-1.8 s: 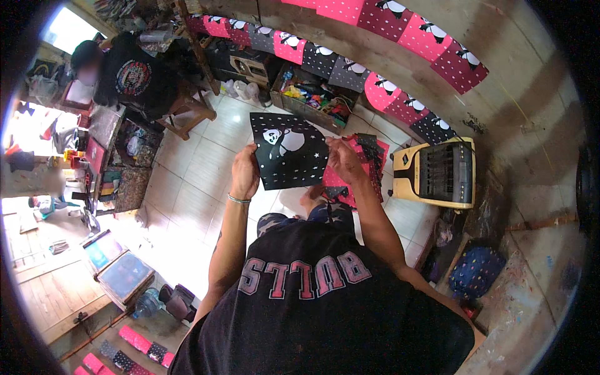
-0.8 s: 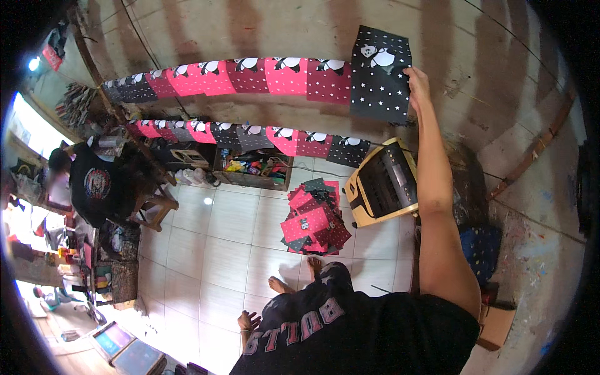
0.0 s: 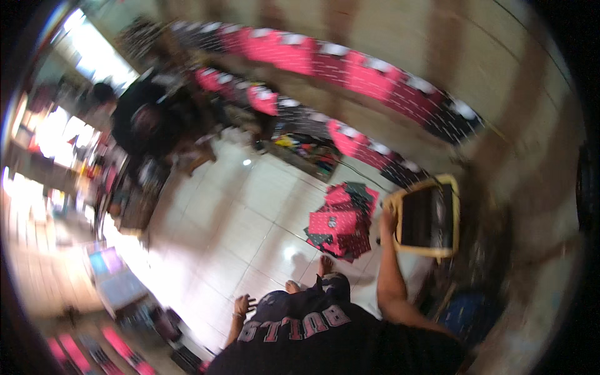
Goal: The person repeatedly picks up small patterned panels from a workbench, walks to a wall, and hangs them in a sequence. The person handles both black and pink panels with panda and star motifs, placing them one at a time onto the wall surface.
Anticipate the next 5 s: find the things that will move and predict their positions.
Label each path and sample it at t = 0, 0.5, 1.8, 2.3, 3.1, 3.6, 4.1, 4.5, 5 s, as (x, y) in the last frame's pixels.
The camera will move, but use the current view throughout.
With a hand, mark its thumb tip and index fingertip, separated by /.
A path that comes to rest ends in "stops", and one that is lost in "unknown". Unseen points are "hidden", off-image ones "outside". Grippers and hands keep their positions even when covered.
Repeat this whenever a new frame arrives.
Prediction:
black panda panel: hidden (105, 174) (105, 174) (105, 174) (106, 174) (87, 192) (89, 203) (90, 216) (90, 217)
pink panda panel: hidden hidden hidden hidden (109, 125) (109, 125) (109, 125) (109, 125) (99, 169)
left hand: (247, 294)/(249, 295) (237, 308)/(243, 309) (146, 260)/(150, 260) (128, 258)/(130, 260) (97, 225)/(101, 226) (80, 197)/(82, 194) (84, 206)/(84, 204) (84, 221)/(84, 219) (82, 221)/(82, 219)
right hand: (384, 212)/(385, 212) (302, 211)/(303, 215) (145, 180)/(146, 183) (122, 159)/(125, 164) (105, 171)/(105, 174) (85, 175)/(87, 176) (101, 185)/(102, 187) (124, 166)/(124, 168) (116, 178)/(116, 179)

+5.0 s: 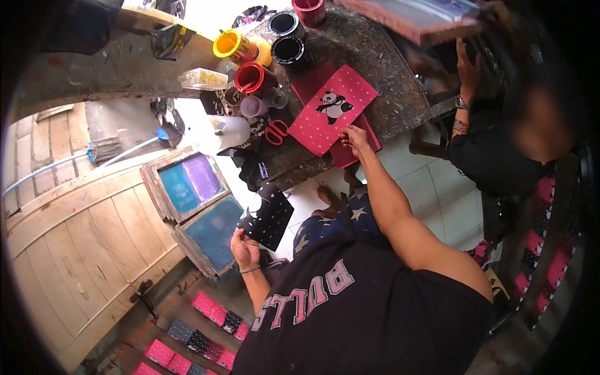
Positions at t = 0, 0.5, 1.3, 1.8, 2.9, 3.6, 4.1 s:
black panda panel: (266, 216) (270, 192) (428, 276) (460, 316) (484, 319) (488, 336) (484, 342)
pink panda panel: (333, 110) (352, 149) (412, 334) (426, 356) (530, 334) (528, 326) (528, 326)
left hand: (241, 229)/(244, 223) (248, 200)/(252, 202) (430, 273)/(430, 276) (470, 310)/(468, 311) (485, 321)/(487, 321) (487, 338)/(488, 336) (483, 343)/(485, 338)
right hand: (344, 128)/(344, 130) (369, 153)/(369, 152) (409, 322)/(410, 319) (423, 350)/(423, 347) (526, 340)/(527, 338) (506, 330)/(508, 327) (489, 343)/(488, 342)

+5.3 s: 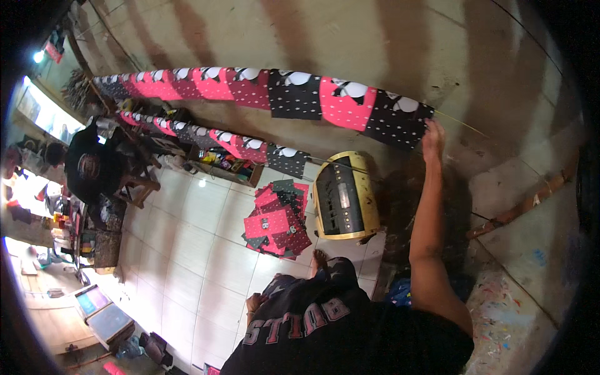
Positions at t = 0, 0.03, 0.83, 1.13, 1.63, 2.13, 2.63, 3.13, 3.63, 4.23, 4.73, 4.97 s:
black panda panel: hidden hidden (75, 217) (75, 217) (75, 217) (75, 217) (75, 217) (75, 217) (58, 230) (61, 245) (64, 253) (64, 251)
pink panda panel: hidden hidden hidden hidden hidden (87, 158) (87, 158) (87, 158) (87, 158) (87, 158) (88, 213) (83, 214)
left hand: (262, 292)/(259, 290) (261, 297)/(257, 295) (183, 303)/(187, 301) (185, 311)/(189, 310) (152, 296)/(157, 294) (107, 292)/(111, 291) (105, 293)/(110, 295) (93, 284)/(96, 285) (63, 249)/(64, 247) (64, 251)/(63, 249) (63, 263)/(63, 261) (63, 260)/(63, 258)
right hand: (427, 124)/(428, 116) (429, 126)/(431, 118) (217, 226)/(220, 228) (207, 224)/(210, 225) (107, 210)/(109, 212) (102, 219)/(103, 222) (86, 203)/(85, 208) (82, 220)/(82, 219) (61, 222)/(61, 222) (71, 226)/(72, 228) (82, 205)/(82, 207) (79, 211)/(80, 212)

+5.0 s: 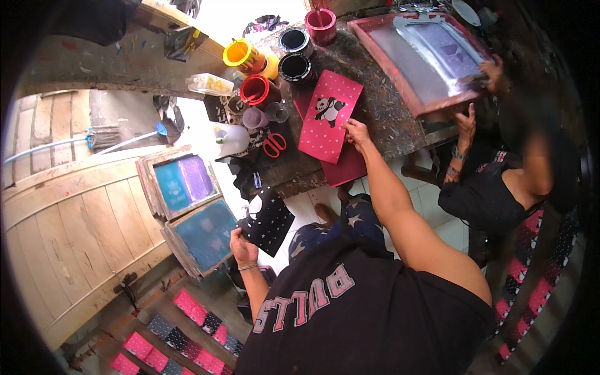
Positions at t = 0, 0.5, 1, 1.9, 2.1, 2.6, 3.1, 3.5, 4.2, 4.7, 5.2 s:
black panda panel: (266, 219) (270, 211) (362, 265) (427, 362) (438, 368) (455, 369) (467, 363) (472, 364) (477, 374) outside outside
pink panda panel: (330, 115) (355, 131) (393, 295) (392, 371) outside outside outside (499, 369) (497, 364) stops
left hand: (239, 227)/(244, 221) (246, 208)/(251, 203) (352, 229)/(349, 229) (434, 338)/(435, 336) (445, 344)/(442, 345) (461, 348)/(459, 348) (470, 342)/(469, 343) (471, 349)/(471, 348) (473, 363)/(473, 362) (478, 363)/(479, 361) (480, 362)/(480, 358)
right hand: (345, 123)/(344, 125) (377, 149)/(376, 146) (394, 310)/(394, 307) (384, 372)/(385, 370) outside outside outside (493, 373)/(495, 372) (484, 365)/(485, 363) (479, 368)/(479, 367) outside

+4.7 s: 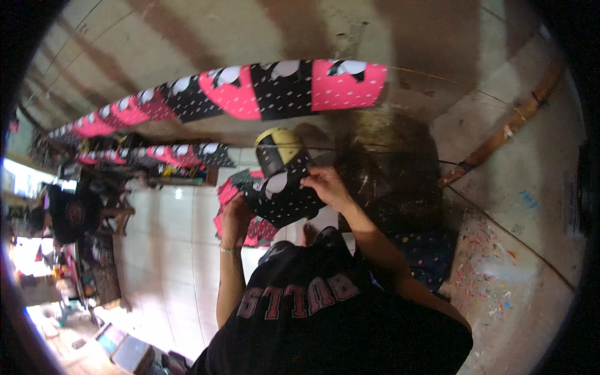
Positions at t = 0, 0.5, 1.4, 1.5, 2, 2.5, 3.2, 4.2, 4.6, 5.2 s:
black panda panel: (284, 194) (429, 52) (412, 72) (409, 80) (396, 90) (335, 132) hidden hidden hidden hidden
left hand: (240, 200)/(250, 194) (236, 195)/(254, 189) (246, 207)/(262, 201) (246, 209)/(262, 203) (240, 221)/(253, 216) (181, 265)/(187, 258) (140, 320)/(142, 315) (117, 337)/(121, 335) (128, 332)/(130, 334) (108, 329)/(111, 330)
right hand: (301, 180)/(300, 181) (465, 83)/(461, 77) (443, 57)/(437, 55) (438, 68)/(432, 66) (433, 101)/(431, 99) (252, 239)/(252, 238) (176, 247)/(179, 248) (104, 273)/(107, 274) (77, 259)/(78, 260) (75, 260)/(76, 261)

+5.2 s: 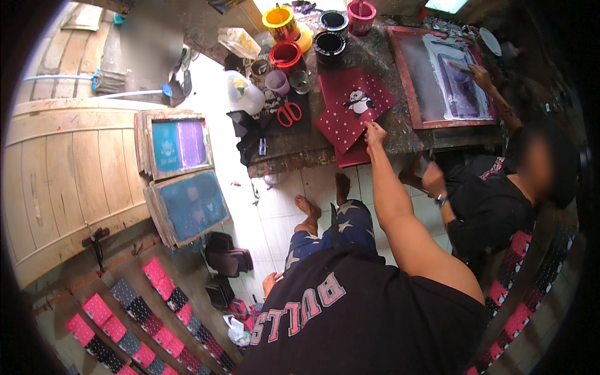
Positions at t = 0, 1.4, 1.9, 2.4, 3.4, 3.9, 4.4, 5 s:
maroon panda panel: (355, 111) (225, 168) (223, 164) (235, 160) (245, 180) (255, 174) (265, 167) (377, 316)
gray panda panel: hidden hidden hidden (460, 79) (460, 79) (361, 111) (372, 210) (328, 355)
left hand: (280, 276)/(275, 271) (204, 167)/(211, 163) (196, 163)/(202, 162) (210, 159)/(218, 157) (213, 188)/(224, 182) unknown
right hand: (365, 122)/(364, 123) (336, 207)/(338, 213) (335, 211)/(335, 217) (349, 192)/(347, 193) (388, 138)/(383, 141) (363, 127)/(365, 131) (378, 225)/(374, 226) (334, 342)/(333, 340)

